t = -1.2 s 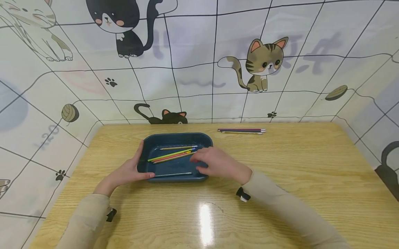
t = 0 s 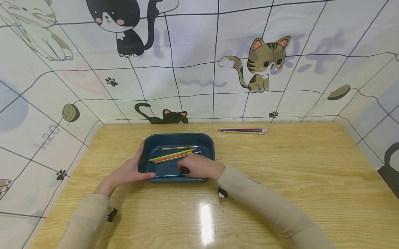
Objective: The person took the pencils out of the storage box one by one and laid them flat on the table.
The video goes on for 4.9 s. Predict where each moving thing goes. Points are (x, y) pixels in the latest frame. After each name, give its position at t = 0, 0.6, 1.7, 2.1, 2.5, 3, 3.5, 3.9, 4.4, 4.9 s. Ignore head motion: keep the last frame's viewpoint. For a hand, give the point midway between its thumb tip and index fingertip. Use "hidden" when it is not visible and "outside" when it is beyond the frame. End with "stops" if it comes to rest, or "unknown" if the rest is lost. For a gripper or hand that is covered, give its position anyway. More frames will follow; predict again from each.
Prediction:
teal pencil: (173, 176) (173, 172) (180, 166) (186, 164) (194, 169) (209, 168) (229, 156) (237, 149) (245, 138) (244, 139)
right hand: (186, 176) (185, 172) (198, 163) (206, 162) (213, 166) (228, 166) (248, 157) (255, 149) (262, 140) (260, 140)

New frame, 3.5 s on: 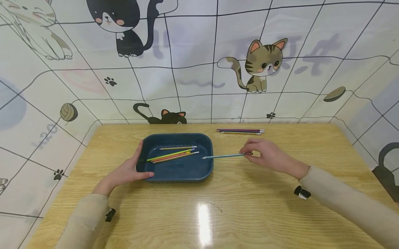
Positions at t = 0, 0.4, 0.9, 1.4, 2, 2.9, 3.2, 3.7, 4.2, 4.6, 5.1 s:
teal pencil: (227, 156) (234, 149) (243, 139) (242, 139) (243, 136) stops
right hand: (245, 157) (253, 149) (260, 141) (257, 141) (257, 137) (259, 136) (260, 136) (260, 134) (258, 134) (249, 134) (232, 143)

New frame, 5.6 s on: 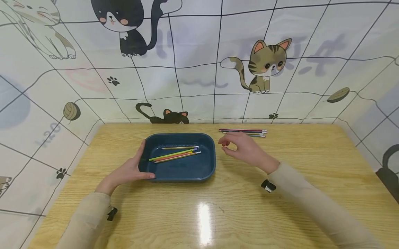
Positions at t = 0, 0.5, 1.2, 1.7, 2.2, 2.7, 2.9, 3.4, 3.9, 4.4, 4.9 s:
yellow pencil: (178, 158) (178, 158) (178, 158) (178, 158) (178, 158) (177, 162) (177, 163) (176, 162) (174, 157) (173, 153) (181, 147)
right hand: (224, 147) (212, 149) (198, 155) (192, 158) (188, 160) (187, 161) (187, 161) (185, 162) (184, 160) (188, 156) (199, 151)

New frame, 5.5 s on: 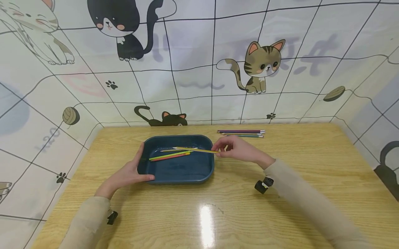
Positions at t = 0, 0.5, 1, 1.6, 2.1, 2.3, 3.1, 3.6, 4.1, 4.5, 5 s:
yellow pencil: (199, 150) (218, 151) (239, 147) (244, 144) (242, 139) stops
right hand: (217, 154) (235, 154) (255, 147) (258, 140) (257, 137) (256, 137) (256, 137) (256, 137) (256, 134) (250, 134) (239, 141)

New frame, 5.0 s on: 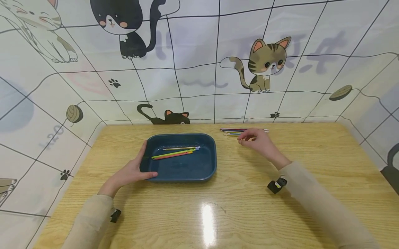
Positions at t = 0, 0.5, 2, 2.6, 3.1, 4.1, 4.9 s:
right hand: (242, 141) (229, 146) (188, 156) (179, 157) (181, 157) stops

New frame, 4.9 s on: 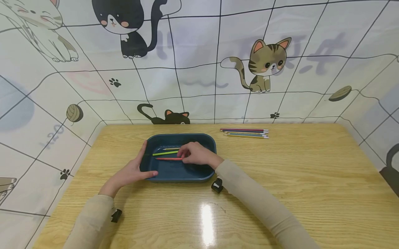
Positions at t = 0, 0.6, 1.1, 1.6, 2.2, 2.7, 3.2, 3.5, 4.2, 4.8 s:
coral orange pencil: (175, 159) (173, 157) (175, 149) (184, 145) (207, 144) (220, 145) (238, 142) (244, 141) (245, 140) (246, 138)
right hand: (183, 159) (182, 158) (187, 151) (197, 148) (220, 148) (235, 148) (251, 144) (255, 142) (258, 140) (260, 137)

